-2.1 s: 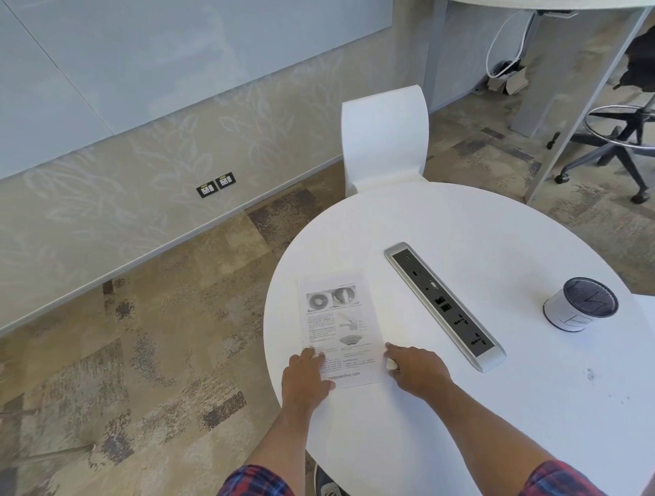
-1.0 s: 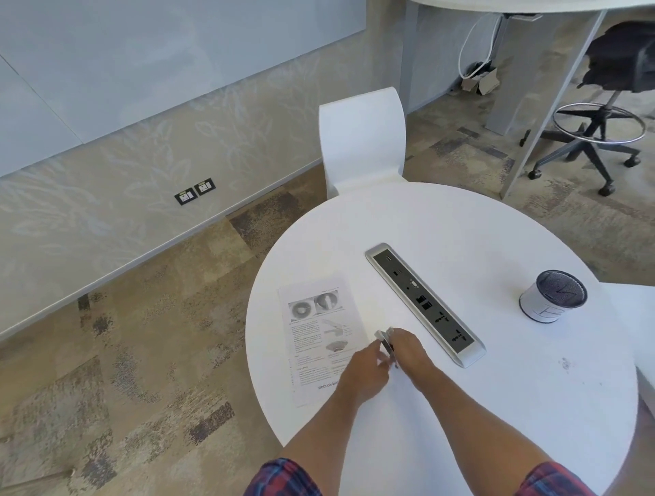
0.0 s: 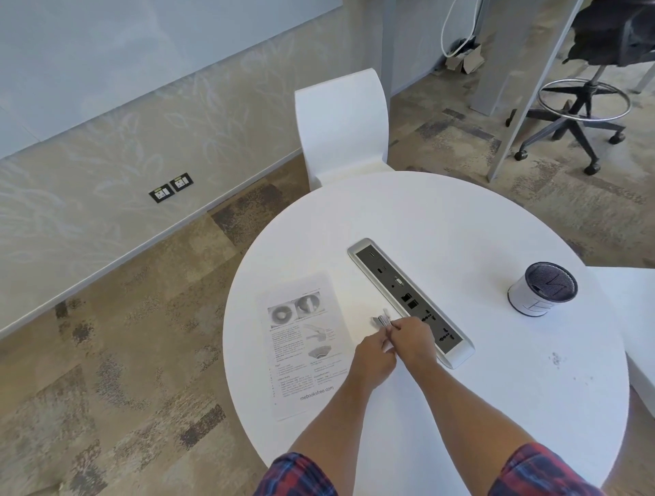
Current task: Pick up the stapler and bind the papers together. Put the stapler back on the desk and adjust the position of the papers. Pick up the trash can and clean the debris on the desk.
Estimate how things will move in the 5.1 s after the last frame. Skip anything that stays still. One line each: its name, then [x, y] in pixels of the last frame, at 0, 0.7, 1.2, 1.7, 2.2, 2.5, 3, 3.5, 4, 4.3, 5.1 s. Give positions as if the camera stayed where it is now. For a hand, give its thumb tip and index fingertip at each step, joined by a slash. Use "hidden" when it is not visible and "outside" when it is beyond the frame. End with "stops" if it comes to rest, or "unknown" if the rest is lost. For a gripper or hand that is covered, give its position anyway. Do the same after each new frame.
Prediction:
printed paper sheets: [304, 344] [304, 345] [313, 351] [315, 355] [317, 344] stops
small white trash can with black rim: [541, 289] [541, 289] [541, 289] [541, 289] [541, 289] [541, 289] [541, 289] [541, 289] [554, 297] [599, 328] outside
left hand: [391, 349]/[399, 330] [340, 363]/[326, 339] [348, 380]/[341, 349] [351, 386]/[344, 354] [387, 362]/[376, 330] [451, 366]/[446, 321] [512, 351]/[518, 307] [532, 314]/[539, 286] [536, 300]/[547, 299] [576, 331]/[594, 326] [620, 347]/[641, 335]
right hand: [394, 333]/[394, 345] [359, 358]/[344, 339] [361, 372]/[349, 352] [366, 374]/[352, 356] [406, 381]/[401, 338] [481, 366]/[489, 327] [550, 374]/[584, 344] [574, 365]/[599, 340] [613, 362]/[619, 345] outside outside

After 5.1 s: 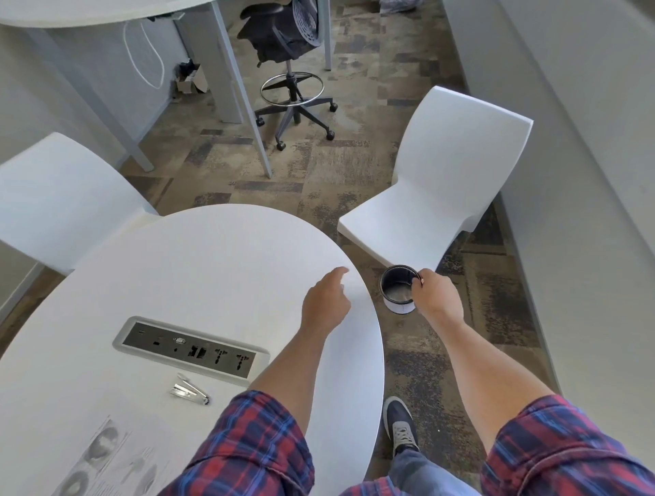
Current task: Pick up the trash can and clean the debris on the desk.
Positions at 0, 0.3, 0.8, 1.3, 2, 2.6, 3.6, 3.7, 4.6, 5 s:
small white trash can with black rim: [400, 288] [411, 306] [397, 320] [393, 323] [391, 324] [395, 319] [391, 325] [394, 320] [402, 324] [394, 299]
small debris scraps: [326, 315] [326, 315] [344, 315] hidden hidden hidden hidden hidden hidden hidden
left hand: [337, 288]/[345, 270] [307, 324]/[299, 300] [324, 324]/[324, 295] [348, 321]/[359, 297] [360, 333]/[355, 301] [388, 322]/[388, 293] [383, 338]/[372, 304] [394, 336]/[388, 305] [381, 347]/[387, 315] [358, 321]/[363, 286]
right hand: [420, 279]/[422, 290] [433, 300]/[429, 305] [420, 320]/[414, 318] [411, 323]/[409, 323] [408, 322]/[406, 323] [404, 323]/[400, 326] [407, 323]/[402, 324] [406, 323]/[402, 326] [423, 322]/[418, 321] [416, 288]/[413, 294]

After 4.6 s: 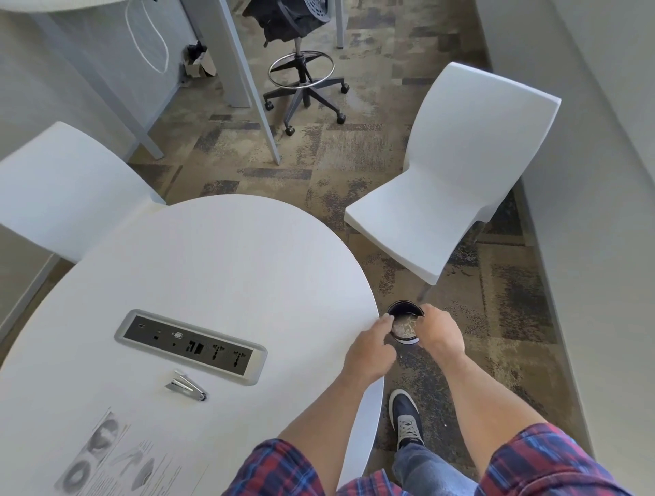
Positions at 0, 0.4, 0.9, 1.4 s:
small white trash can with black rim: [405, 322] [397, 299] [328, 294] [283, 285]
left hand: [380, 348]/[388, 315] [357, 322]/[362, 285] [308, 308]/[316, 299] [262, 302]/[272, 290]
right hand: [428, 322]/[422, 320] [420, 287]/[417, 293] [346, 274]/[346, 280] [302, 272]/[300, 270]

